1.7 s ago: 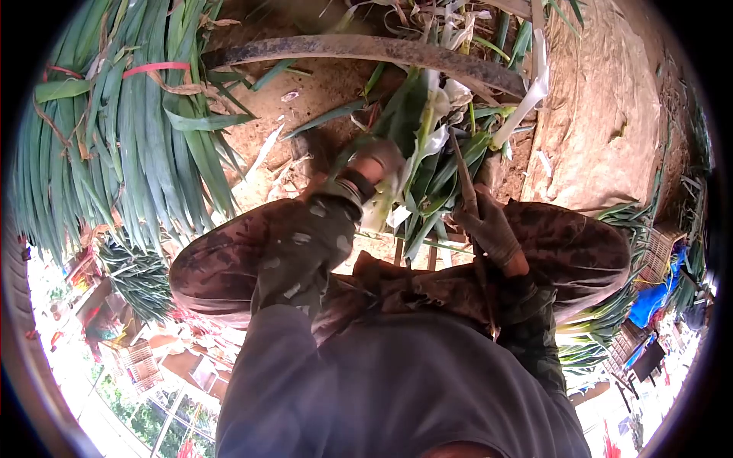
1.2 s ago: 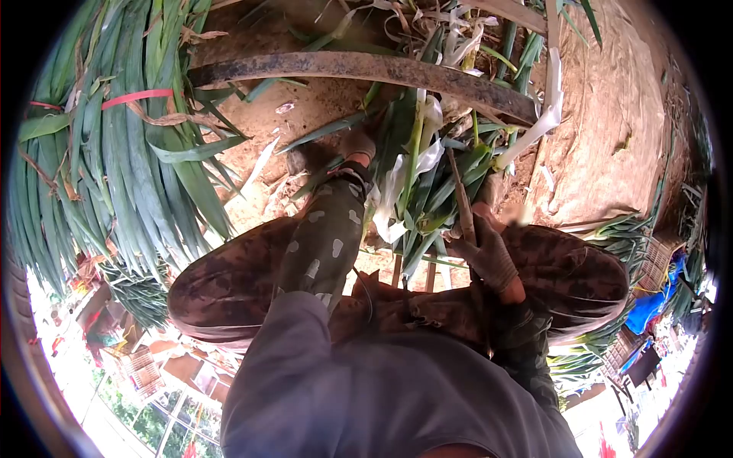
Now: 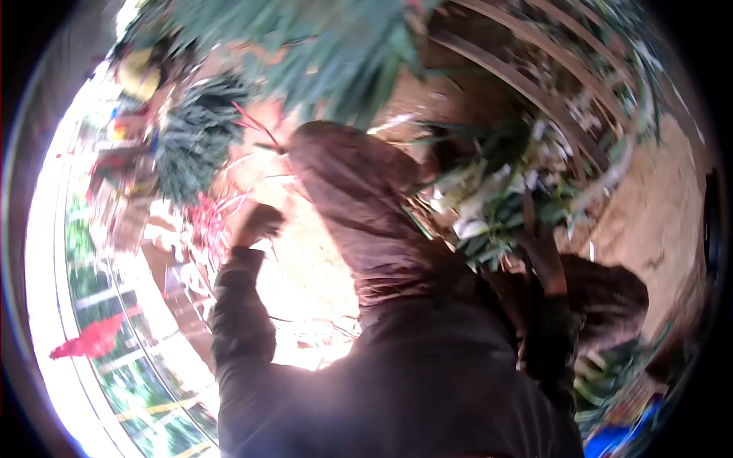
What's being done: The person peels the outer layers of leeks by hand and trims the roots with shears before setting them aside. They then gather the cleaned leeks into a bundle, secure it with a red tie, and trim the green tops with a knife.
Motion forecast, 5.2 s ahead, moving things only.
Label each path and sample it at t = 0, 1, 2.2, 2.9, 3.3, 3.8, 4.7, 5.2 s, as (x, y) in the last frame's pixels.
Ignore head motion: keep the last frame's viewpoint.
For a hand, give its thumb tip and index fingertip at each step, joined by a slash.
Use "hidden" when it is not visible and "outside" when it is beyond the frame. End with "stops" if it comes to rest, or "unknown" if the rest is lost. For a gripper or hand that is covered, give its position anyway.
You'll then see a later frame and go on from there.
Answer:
air nozzle tool with hose: (529, 218) (530, 211) (535, 226) (534, 246) (489, 248) (502, 245) stops
pile of leek peelings: (498, 195) (498, 195) (498, 195) (498, 195) (498, 195) (511, 181) (525, 182) (566, 120)
left hand: (283, 215)/(281, 217) (339, 165)/(328, 149) (421, 210)/(418, 214) (267, 154)/(268, 143) (508, 154)/(496, 119) (494, 164)/(476, 139) (509, 181)/(500, 155) (544, 161)/(544, 136)
right hand: (516, 231)/(520, 223) (514, 237)/(519, 237) (524, 238)/(529, 234) (520, 255)/(533, 240) (487, 246)/(492, 246) (532, 208)/(530, 233) (536, 202)/(534, 228) (547, 145)/(540, 144)

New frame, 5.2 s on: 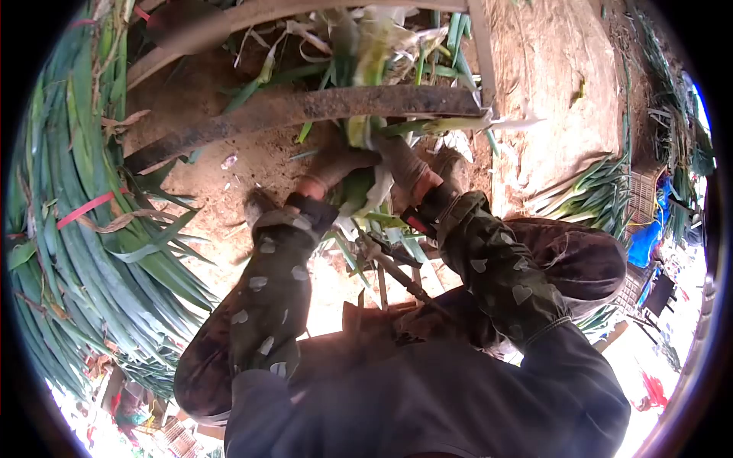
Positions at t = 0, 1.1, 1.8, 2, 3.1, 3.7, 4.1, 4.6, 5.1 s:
air nozzle tool with hose: (395, 273) (395, 273) (442, 250) (506, 233) (497, 221) (436, 278) (300, 344) (226, 306) (149, 349)
handful of leek scraps: hidden (380, 263) (349, 222) (360, 206) hidden hidden hidden hidden hidden
left hand: (378, 157)/(356, 116) (348, 247)/(348, 196) (359, 232)/(341, 221) (370, 218)/(350, 209) (381, 194)/(372, 189) (128, 292)/(113, 280) (227, 430)/(211, 418) (223, 362)/(218, 337) unknown
right hand: (368, 131)/(359, 130) (447, 255)/(456, 246) (470, 308)/(459, 288) (519, 304)/(511, 279) (515, 309)/(509, 280) (465, 361)/(456, 341) (375, 408)/(358, 399) (296, 386)/(252, 357) (230, 437)/(164, 414)

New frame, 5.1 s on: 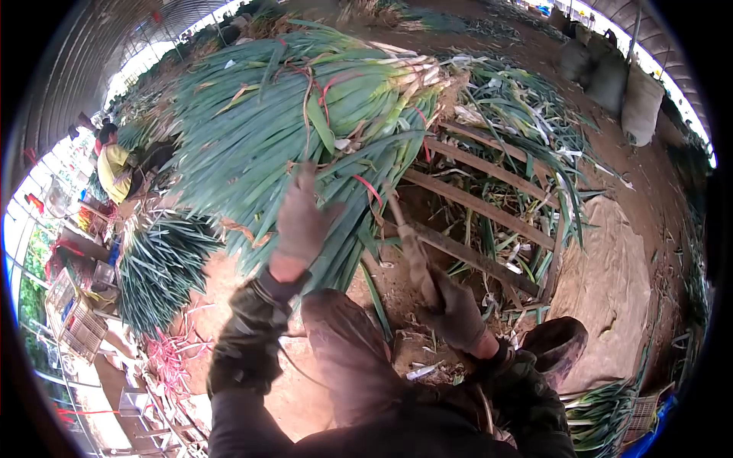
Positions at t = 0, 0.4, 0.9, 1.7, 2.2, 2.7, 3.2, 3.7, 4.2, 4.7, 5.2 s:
air nozzle tool with hose: (415, 254) (425, 274) (474, 291) (560, 355) (513, 339) (502, 321) (498, 273) (469, 188) (479, 178) (473, 210) (561, 217)
bundle of leeks: (349, 195) (349, 195) (349, 195) (512, 252) (501, 257) stops
bundle of leeks: (298, 120) (314, 112) (355, 118) (411, 213) (446, 225) (414, 223) (406, 225) stops
red plastic tie: (368, 187) (368, 187) (368, 187) (530, 246) (517, 249) stops
red plastic tie: (325, 97) (325, 73) (369, 86) (428, 195) (461, 209) (433, 217) (426, 216) stops
left hand: (341, 204)/(315, 164) (285, 134)/(272, 103) (343, 156)/(335, 131) (480, 319)/(485, 308) (426, 299)/(423, 285) (438, 266)/(438, 247) (435, 265)/(436, 245) (437, 269)/(437, 246) (435, 267)/(436, 247) (438, 266)/(436, 246) (444, 270)/(436, 248)
right hand: (420, 309)/(424, 265) (427, 316)/(432, 279) (469, 325)/(475, 291) (538, 374)/(548, 355) (503, 382)/(513, 343) (498, 365)/(507, 331) (487, 318)/(494, 293) (462, 211)/(468, 217) (469, 190)/(475, 196) (469, 236)/(476, 242) (540, 227)/(542, 237)

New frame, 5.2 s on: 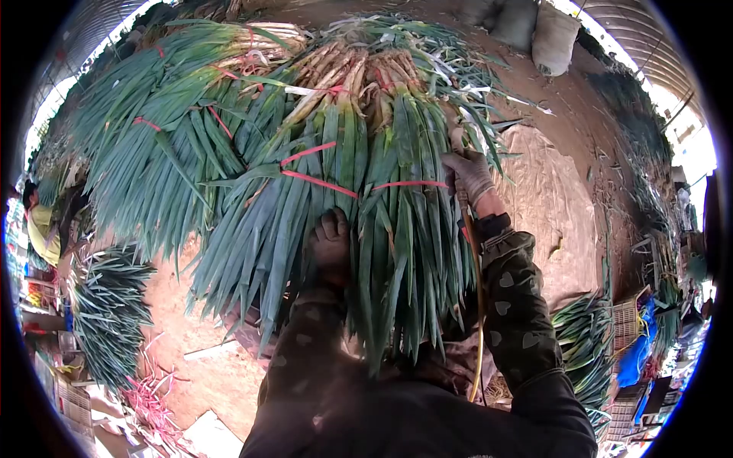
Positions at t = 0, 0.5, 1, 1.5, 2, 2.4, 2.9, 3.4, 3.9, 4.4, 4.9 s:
air nozzle tool with hose: (458, 143) (450, 152) (472, 263) (368, 272) (418, 252) (392, 324) (383, 355) (373, 349) stops
long knife: (213, 350) (213, 350) (213, 350) (213, 350) (213, 350) (213, 350) (213, 350) (179, 345) (255, 225) (499, 283) (477, 265)
red plastic tie: (410, 183) (410, 183) (410, 183) (410, 183) (410, 183) (410, 183) (410, 183) (410, 183) (410, 183) (458, 192) (453, 190)
left hand: (351, 230)/(335, 209) (343, 230)/(334, 210) (339, 229)/(334, 209) (342, 237)/(334, 217) (303, 323)/(290, 305) (253, 356)/(254, 357) (258, 337)/(252, 337) (225, 353)/(217, 341) (328, 354)/(321, 337) (439, 199)/(438, 196) (431, 195)/(426, 188)
right hand: (438, 159)/(444, 170) (434, 173)/(438, 181) (469, 298)/(468, 297) (370, 335)/(365, 312) (396, 304)/(404, 290) (393, 358)/(394, 329) (391, 387)/(387, 359) (356, 335)/(352, 297) (335, 361)/(334, 334) (495, 374)/(488, 369) (476, 346)/(473, 336)

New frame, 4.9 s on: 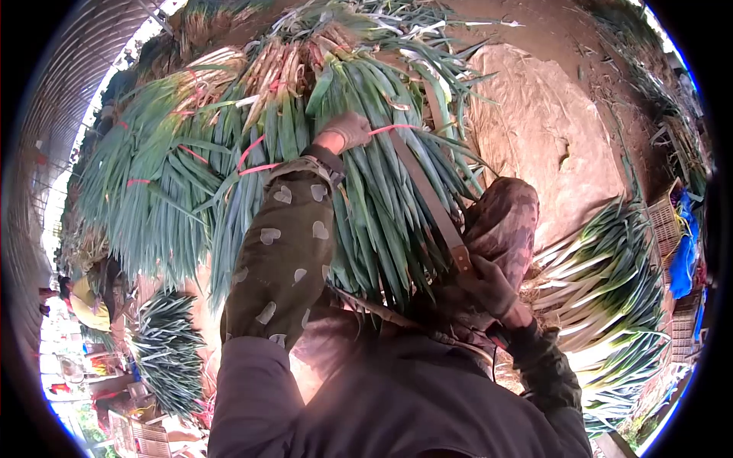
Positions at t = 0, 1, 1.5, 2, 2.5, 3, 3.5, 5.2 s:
long knife: (426, 192) (406, 162) (441, 74) (347, 56) (348, 51) (340, 45) (389, 46) (327, 79)
red plastic tie: (389, 128) (386, 147) (153, 140) (198, 160) (243, 132) (237, 139) (236, 105) (229, 111)
red plastic tie: (314, 53) (314, 53) (314, 53) (320, 52) (338, 50) (335, 50) (237, 51) (245, 104)
red plastic tie: (274, 85) (274, 85) (274, 85) (274, 85) (274, 85) (274, 85) (274, 85) (259, 87)
left hand: (370, 142)/(366, 137) (359, 156)/(354, 156) (102, 107)/(106, 98) (297, 53)/(297, 53) (325, 51)/(322, 51) (322, 59)/(321, 51) (199, 53)/(199, 54) (206, 105)/(210, 101)
right hand: (455, 280)/(453, 270) (434, 212)/(437, 194) (511, 192)/(502, 156) (385, 94)/(381, 93) (378, 80)/(378, 82) (368, 73)/(368, 66) (445, 105)/(447, 97) (382, 152)/(372, 133)

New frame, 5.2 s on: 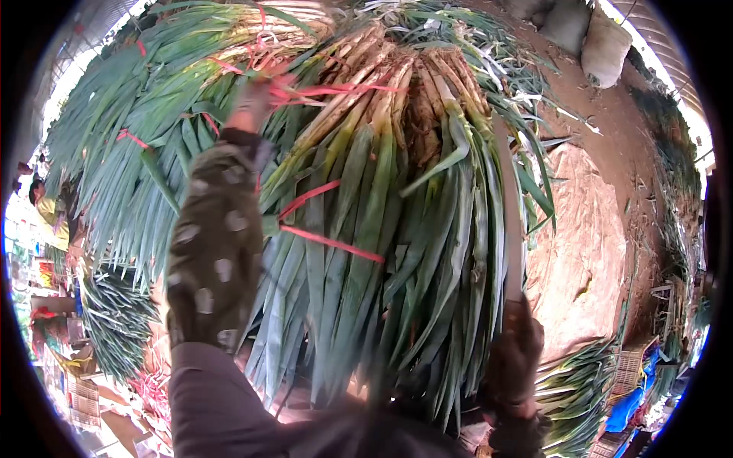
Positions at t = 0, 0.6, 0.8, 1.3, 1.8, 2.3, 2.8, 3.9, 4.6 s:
long knife: (512, 218) (403, 319) (404, 303) (409, 207) (359, 228) (301, 254) (287, 282) (214, 363) (214, 363)
bundle of leeks: (452, 218) (452, 218) (452, 218) (452, 218) (452, 218) (452, 218) (452, 218) (452, 218) (462, 229)
red plastic tie: (292, 97) (177, 169) (229, 161) (223, 188) (141, 385) (193, 391) (162, 390) stops
red plastic tie: (315, 94) (167, 248) (228, 221) (189, 266) (142, 406) (189, 408) (155, 408) hidden hidden
red plastic tie: (349, 88) (208, 213) (267, 193) (189, 232) (141, 401) (178, 407) (148, 407) hidden hidden
red plastic tie: (331, 242) (333, 238) (395, 213) (223, 250) (153, 407) (208, 406) (167, 404) hidden hidden
left hand: (266, 76)/(272, 71) (259, 260)/(265, 253) (321, 243)/(329, 235) (168, 299)/(177, 284) (144, 413)/(137, 404) (160, 423)/(154, 413) (157, 417)/(154, 414) (327, 439)/(269, 414) (388, 342)/(362, 322)
right hand: (503, 332)/(505, 304) (434, 454)/(439, 425) (418, 446)/(423, 418) (414, 372)/(416, 345) (467, 443)/(450, 414) (347, 437)/(320, 413) (317, 456)/(300, 429) (528, 257)/(545, 240) (503, 296)/(498, 294)

